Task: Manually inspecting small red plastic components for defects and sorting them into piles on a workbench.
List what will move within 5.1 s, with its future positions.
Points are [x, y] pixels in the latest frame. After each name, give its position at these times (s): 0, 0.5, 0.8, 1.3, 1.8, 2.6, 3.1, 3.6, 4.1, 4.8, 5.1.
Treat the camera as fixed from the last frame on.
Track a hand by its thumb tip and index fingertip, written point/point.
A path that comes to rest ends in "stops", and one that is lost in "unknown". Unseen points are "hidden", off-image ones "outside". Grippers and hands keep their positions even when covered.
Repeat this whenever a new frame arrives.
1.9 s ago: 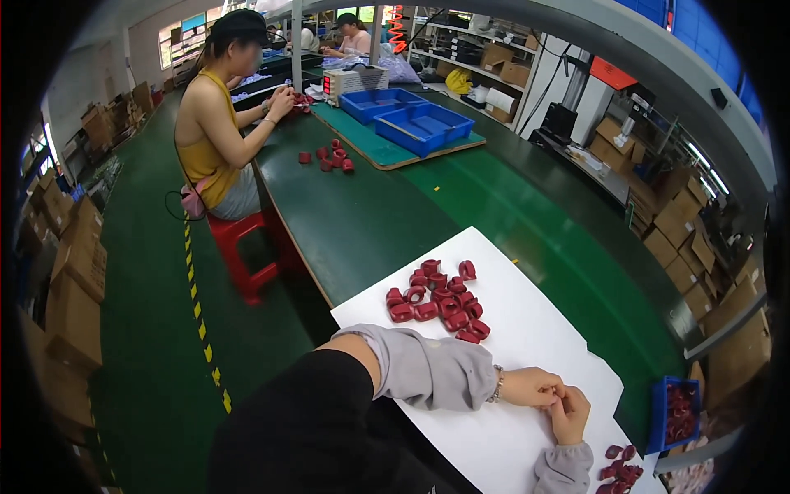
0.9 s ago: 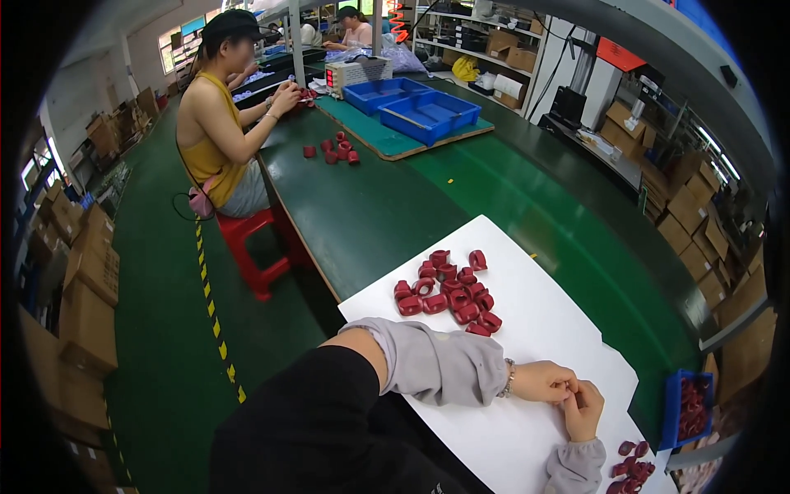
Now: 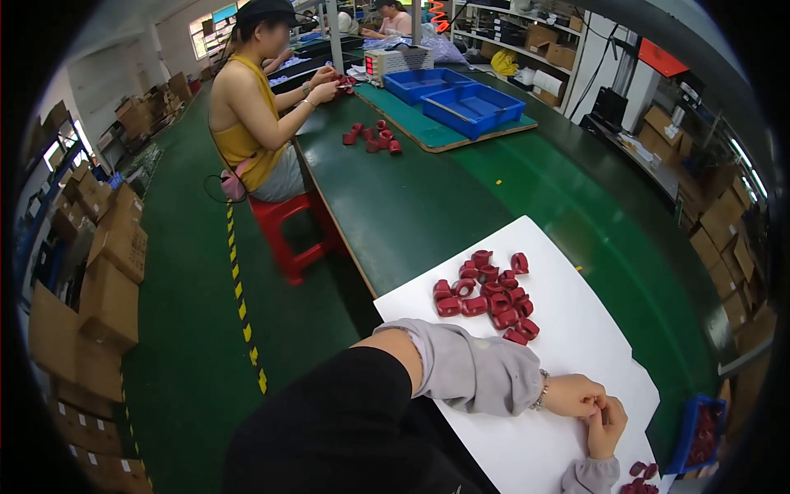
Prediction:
left hand: [592, 412]/[596, 408] [589, 411]/[593, 407] [589, 411]/[594, 407] [589, 413]/[593, 409] [589, 413]/[594, 408] [592, 408]/[599, 403] [587, 412]/[594, 408] [588, 413]/[595, 410] [583, 416]/[590, 412] [577, 417]/[584, 414] [575, 410]/[579, 410]

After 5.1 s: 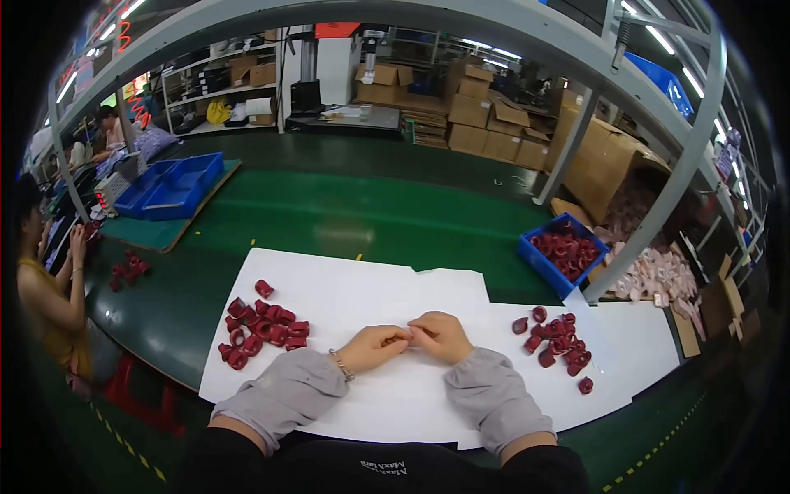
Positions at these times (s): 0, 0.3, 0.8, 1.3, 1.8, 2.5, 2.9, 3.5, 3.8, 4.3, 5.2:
left hand: [403, 345]/[409, 341] [405, 349]/[410, 346] [405, 354]/[409, 350] [413, 383]/[419, 379] [420, 482]/[445, 469] [449, 422]/[463, 409] [434, 478]/[440, 472] outside/[488, 492] outside/[497, 484] [487, 492]/[498, 486] [289, 403]/[291, 389]
right hand: [415, 331]/[413, 327] [417, 329]/[414, 326] [420, 327]/[417, 325] [423, 325]/[421, 323] [421, 324]/[419, 323] [420, 324]/[417, 323] [420, 327]/[417, 325] [441, 344]/[437, 343] [457, 360]/[452, 358] [455, 359]/[450, 357] outside

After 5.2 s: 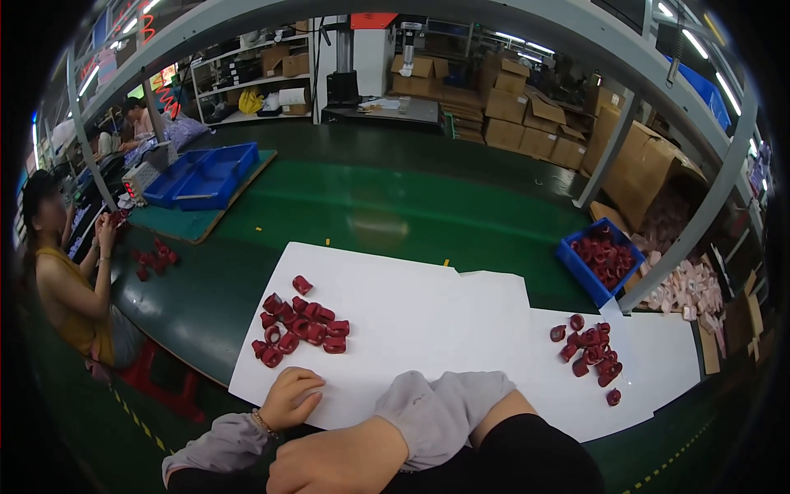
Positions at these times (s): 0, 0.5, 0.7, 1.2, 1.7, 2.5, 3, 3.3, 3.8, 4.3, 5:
small red plastic ring component: [334, 345] [334, 345] [334, 345] [334, 345] [334, 345] [334, 345] [334, 345] [334, 345] [437, 336] [460, 324] [457, 321]
left hand: [321, 401]/[324, 388] [325, 406]/[327, 390] [326, 407]/[328, 390] [325, 410]/[334, 395] [324, 406]/[329, 392] [373, 456]/[369, 459] [362, 474]/[362, 470] [358, 462]/[352, 458] [354, 459]/[353, 459] [355, 430]/[358, 414] [394, 433]/[397, 425]
right hand: outside [316, 482]/[299, 468] [299, 474]/[310, 461] outside/[308, 478] [295, 466]/[269, 454] outside [427, 436]/[423, 427] [357, 349]/[360, 340] [447, 333]/[444, 336] [468, 323]/[464, 325] [466, 322]/[460, 321]

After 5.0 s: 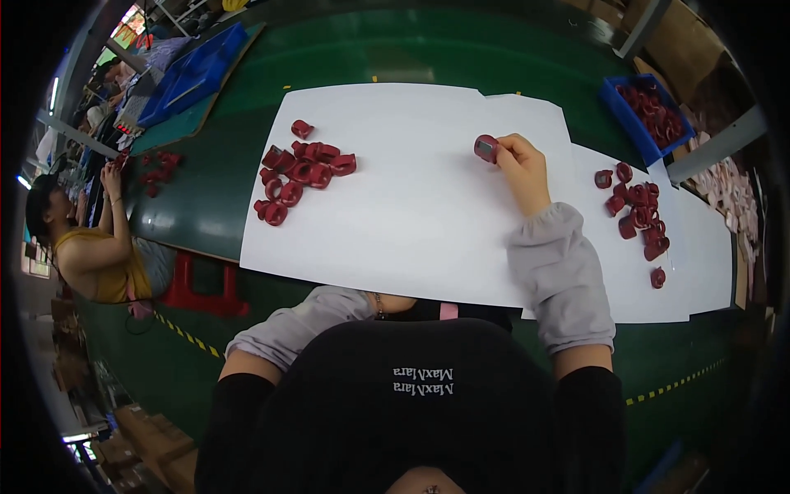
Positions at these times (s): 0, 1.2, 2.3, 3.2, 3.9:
left hand: [425, 289]/[428, 280] [403, 332]/[401, 327] [370, 311]/[369, 303] [400, 308]/[400, 309] [384, 323]/[384, 309]

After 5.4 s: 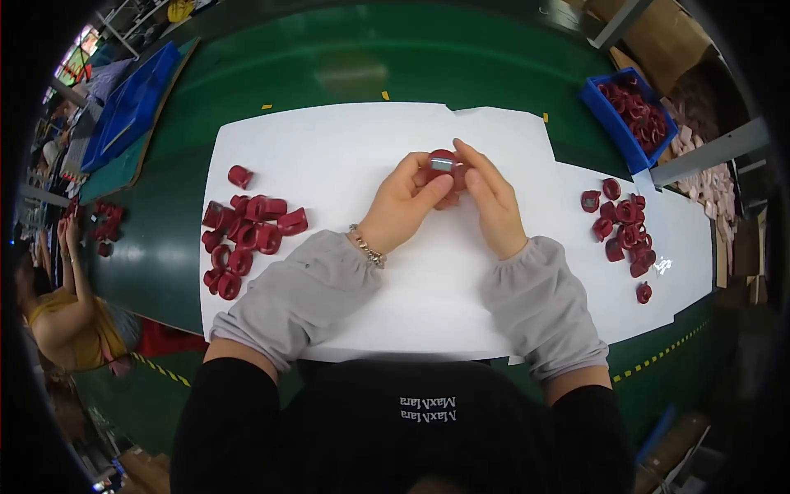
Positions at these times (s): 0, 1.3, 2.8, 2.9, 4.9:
small red plastic ring component: [443, 167] [457, 178] [464, 177] [457, 178] hidden
left hand: [444, 179]/[448, 163] [447, 194]/[459, 179] [450, 181]/[467, 181] [442, 180]/[457, 178] unknown
right hand: [466, 178]/[456, 149] [464, 197]/[459, 162] [464, 198]/[468, 162] [457, 199]/[461, 164] unknown

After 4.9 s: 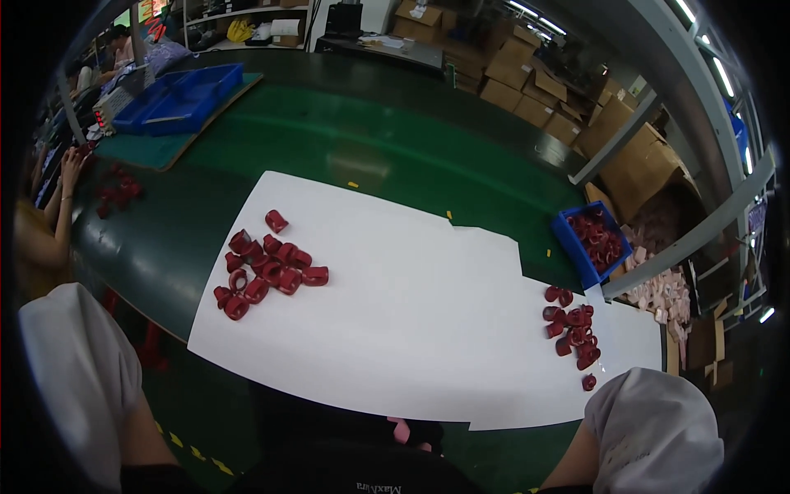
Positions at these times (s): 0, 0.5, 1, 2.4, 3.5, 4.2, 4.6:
small red plastic ring component: [315, 275] [315, 275] [315, 275] [420, 265] [422, 272] [419, 269] [422, 276]

